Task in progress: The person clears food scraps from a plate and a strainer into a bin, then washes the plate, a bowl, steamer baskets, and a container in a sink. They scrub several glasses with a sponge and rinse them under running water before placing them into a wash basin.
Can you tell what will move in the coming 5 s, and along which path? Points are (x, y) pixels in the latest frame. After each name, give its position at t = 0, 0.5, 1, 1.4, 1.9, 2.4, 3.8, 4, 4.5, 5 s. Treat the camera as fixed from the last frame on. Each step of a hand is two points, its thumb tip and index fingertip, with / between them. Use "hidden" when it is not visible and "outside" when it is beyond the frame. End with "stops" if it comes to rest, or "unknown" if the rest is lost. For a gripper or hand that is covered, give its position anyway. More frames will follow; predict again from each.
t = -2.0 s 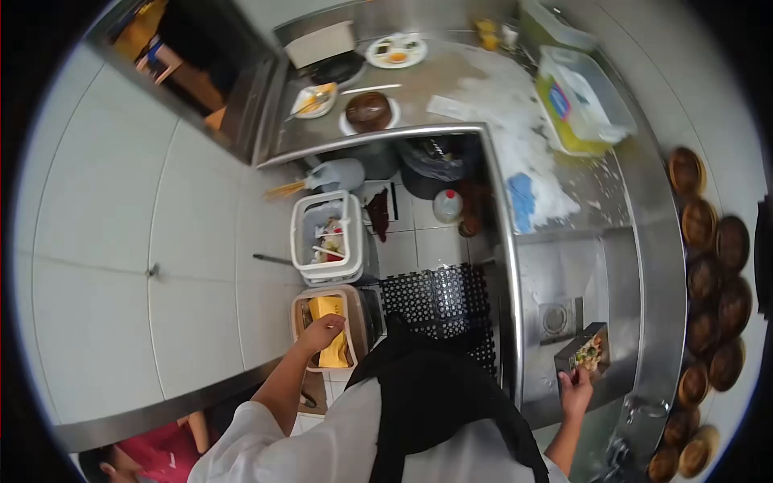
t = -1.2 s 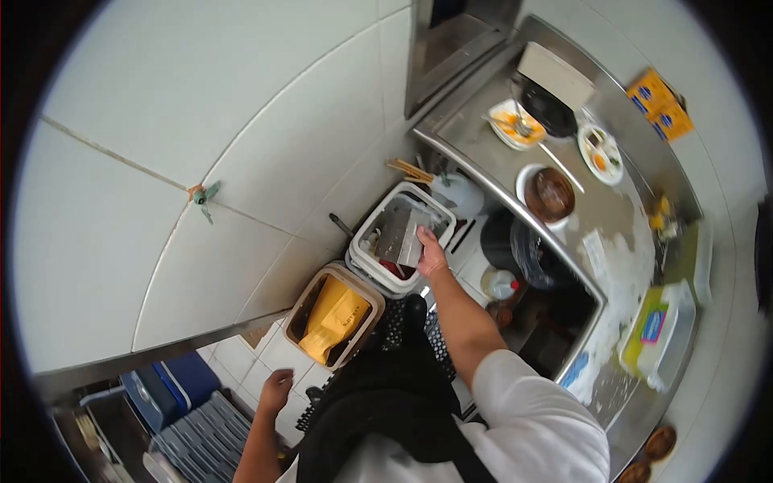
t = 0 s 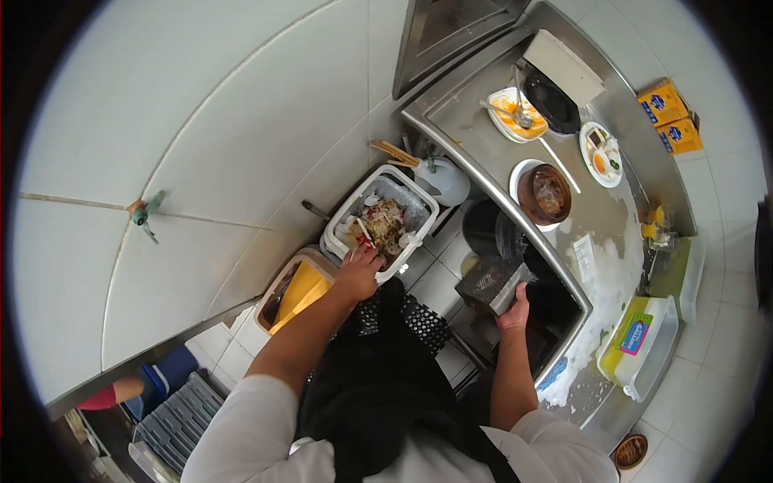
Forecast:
rectangular metal sink strainer: (493, 285) (512, 360) outside (478, 470) (476, 439) stops
white square bowl with orange sauce: (517, 115) (517, 115) (517, 115) (517, 115) (517, 115) (517, 115) hidden (535, 452) (467, 477) outside
metal spoon: (518, 103) (518, 103) (518, 103) (518, 103) (518, 103) (518, 103) hidden (541, 453) (480, 473) outside
left hand: (370, 278)/(378, 263) (355, 295)/(369, 277) (373, 321)/(387, 308) (515, 420)/(524, 421) (513, 408)/(525, 406) (512, 132)/(503, 135) unknown
right hand: (522, 283)/(513, 274) (509, 400)/(525, 379) outside (477, 467)/(482, 469) (471, 435)/(476, 434) (469, 452)/(469, 449) unknown

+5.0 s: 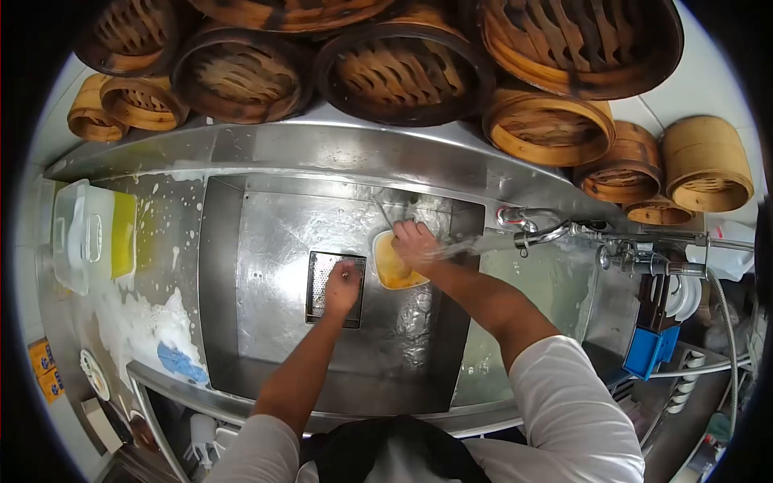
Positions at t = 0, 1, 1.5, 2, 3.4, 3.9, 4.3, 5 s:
white square bowl with orange sauce: (400, 260) (399, 276) (399, 276) (399, 276) (401, 255) (408, 243) (402, 261) (402, 284)
metal spoon: (386, 216) (423, 272) (431, 284) (356, 274) hidden hidden hidden hidden
left hand: (354, 267)/(351, 260) (418, 232)/(412, 226) (426, 239)/(427, 238) (369, 264)/(378, 280) (346, 300)/(348, 296) (388, 248)/(383, 252) (377, 260)/(379, 251) (370, 267)/(381, 252)
right hand: (401, 249)/(400, 243) (416, 258)/(413, 264) (438, 232)/(424, 249) (360, 276)/(353, 285) (393, 255)/(396, 253) (411, 270)/(411, 264) (425, 262)/(428, 258) (410, 265)/(418, 254)

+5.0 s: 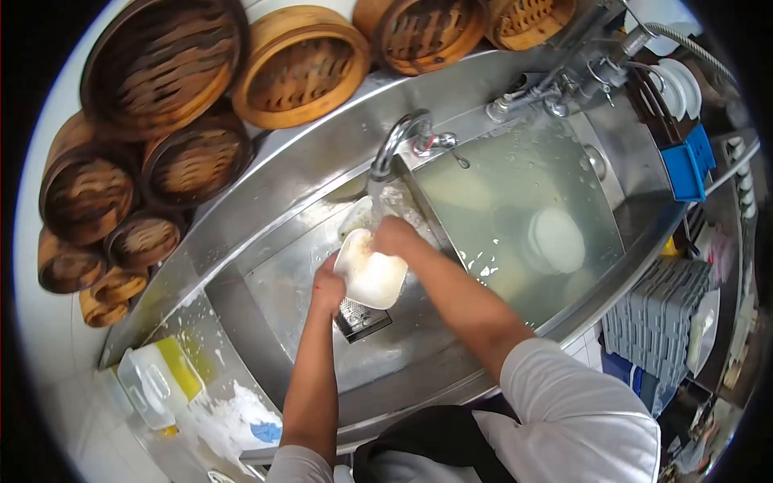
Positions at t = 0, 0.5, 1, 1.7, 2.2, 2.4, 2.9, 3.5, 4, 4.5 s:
white square bowl with orange sauce: (370, 269) (380, 255) (359, 221) (392, 216) (420, 241) (392, 227) (410, 282) (423, 333) stops
white square bowl: (359, 217) (359, 217) (359, 217) (359, 217) (359, 217) (359, 217) (359, 217) (390, 265) (360, 239) (383, 289)
left hand: (344, 271)/(347, 254) (366, 242)/(365, 247) (351, 237)/(354, 231) (371, 232)/(372, 223) (406, 217)/(396, 202) (367, 236)/(369, 212) (364, 284)/(359, 279) (387, 270)/(390, 262) (340, 250)/(339, 243) (376, 316)/(377, 311)
right hand: (372, 247)/(376, 234) (403, 249)/(390, 222) (379, 234)/(385, 215) (393, 245)/(401, 227) (423, 275)/(426, 251) (407, 238)/(406, 231) (406, 269)/(391, 267) (384, 235)/(393, 218) (377, 224)/(381, 222) (413, 274)/(387, 259)

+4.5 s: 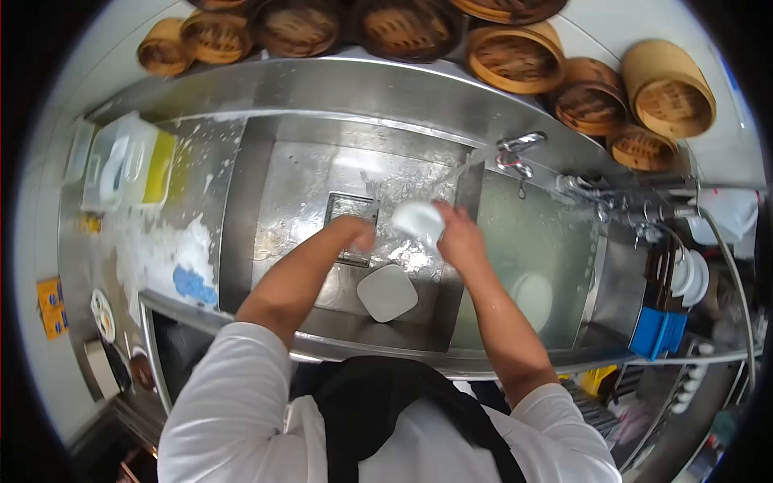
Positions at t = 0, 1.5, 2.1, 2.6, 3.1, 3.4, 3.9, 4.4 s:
white square bowl: (419, 223) (379, 294) stops
small dark bamboo steamer basket: (143, 369) (95, 307) (322, 224) (341, 161) (90, 295) (78, 285) (89, 219) (206, 208)
green scouring sponge: hidden (120, 173) (120, 173) (120, 173) (118, 177) (153, 152) (168, 188) (312, 157)
left hand: (368, 250)/(369, 248) (102, 311)/(95, 304) (172, 335)/(169, 334) (193, 405)/(193, 404) (95, 307)/(94, 292) (81, 297)/(84, 284) (93, 205)/(107, 190) (194, 183)/(217, 171)
right hand: (447, 231)/(437, 206) (109, 305)/(114, 272) (312, 237)/(319, 225) (334, 189)/(331, 175) (89, 203)/(85, 197) (123, 169)/(125, 163) (123, 215)/(114, 198) (271, 217)/(263, 189)

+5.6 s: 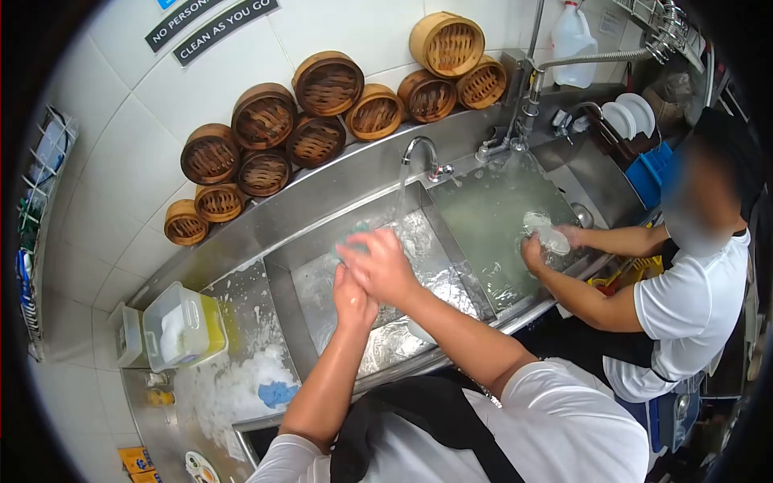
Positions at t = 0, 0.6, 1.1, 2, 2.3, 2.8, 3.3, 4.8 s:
white square bowl: (423, 330) (423, 330) (423, 330) (423, 330) (423, 330) (423, 330) (423, 330) (432, 309)
small dark bamboo steamer basket: (358, 260) (447, 275) hidden hidden hidden hidden (478, 219) (478, 219)
plain white round plate: outside outside outside (229, 467) (195, 404) (283, 356) (365, 373) (400, 253)
white round plate with food scraps: (201, 469) (201, 469) (201, 469) (201, 469) (203, 472) (202, 464) (169, 430) (333, 302)
small round white dish with limes: (192, 463) (192, 463) (192, 463) (192, 463) (192, 463) (192, 451) hidden (343, 287)
small round dish with orange sauce: (206, 475) (206, 475) (206, 475) (206, 475) (208, 474) (205, 466) hidden (333, 311)
small square sauce dish: outside outside outside outside outside (197, 474) hidden (315, 296)
left hand: (350, 260)/(360, 250) (406, 262)/(415, 266) (260, 387)/(261, 382) outside/(226, 482) outside/(212, 482) (207, 482)/(210, 482) (171, 442)/(174, 437) (308, 308)/(306, 307)
right hand: (354, 264)/(348, 244) (456, 276)/(450, 266) (420, 270)/(420, 266) (212, 464)/(218, 457) (191, 400)/(194, 391) (291, 363)/(294, 349) (380, 380)/(391, 370) (429, 282)/(427, 276)

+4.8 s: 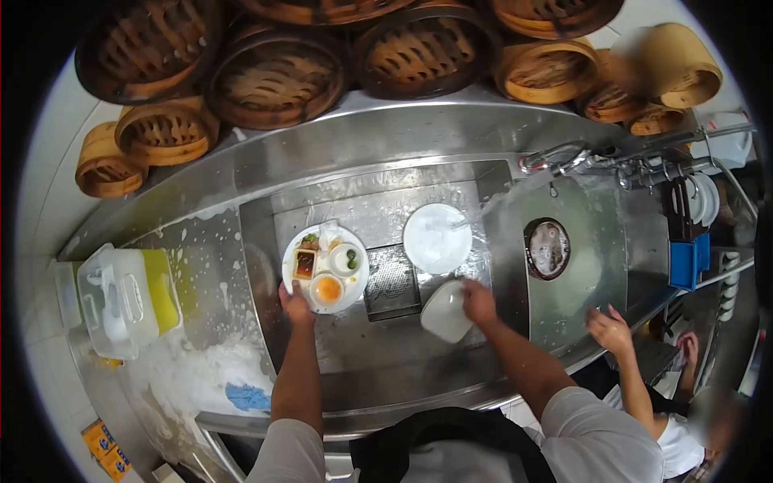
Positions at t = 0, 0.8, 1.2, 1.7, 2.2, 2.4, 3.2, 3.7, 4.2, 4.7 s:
white square bowl: (448, 312) (456, 305) (466, 322) stops
plain white round plate: (437, 238) (456, 306) (464, 318) stops
small round white dish with limes: (347, 260) (343, 261) (365, 272) (444, 239) (464, 252) (459, 238) (385, 319) (117, 327) hidden hidden
small round dish with orange sauce: (327, 290) hidden hidden (333, 291) (399, 266) (458, 235) (382, 322) (116, 328) hidden hidden
small square sauce dish: (304, 264) (308, 264) (308, 264) (308, 264) (308, 264) (308, 264) (308, 264) (321, 273) (473, 213) (462, 213)
left hand: (294, 280)/(289, 275) (330, 274)/(319, 264) (359, 276)/(352, 277) (402, 271)/(397, 269) (398, 271)/(401, 273) (446, 235)/(445, 232) (374, 323)/(384, 314) (111, 329)/(105, 311) (297, 265)/(297, 249) (464, 224)/(463, 215)
right hand: (465, 292)/(463, 282) (436, 295)/(431, 278) (415, 304)/(414, 292) (450, 236)/(444, 227) (467, 247)/(460, 230) (467, 230)/(464, 224) (370, 255)/(356, 242) (323, 283)/(319, 277) (472, 212)/(470, 209) (468, 213)/(464, 206)

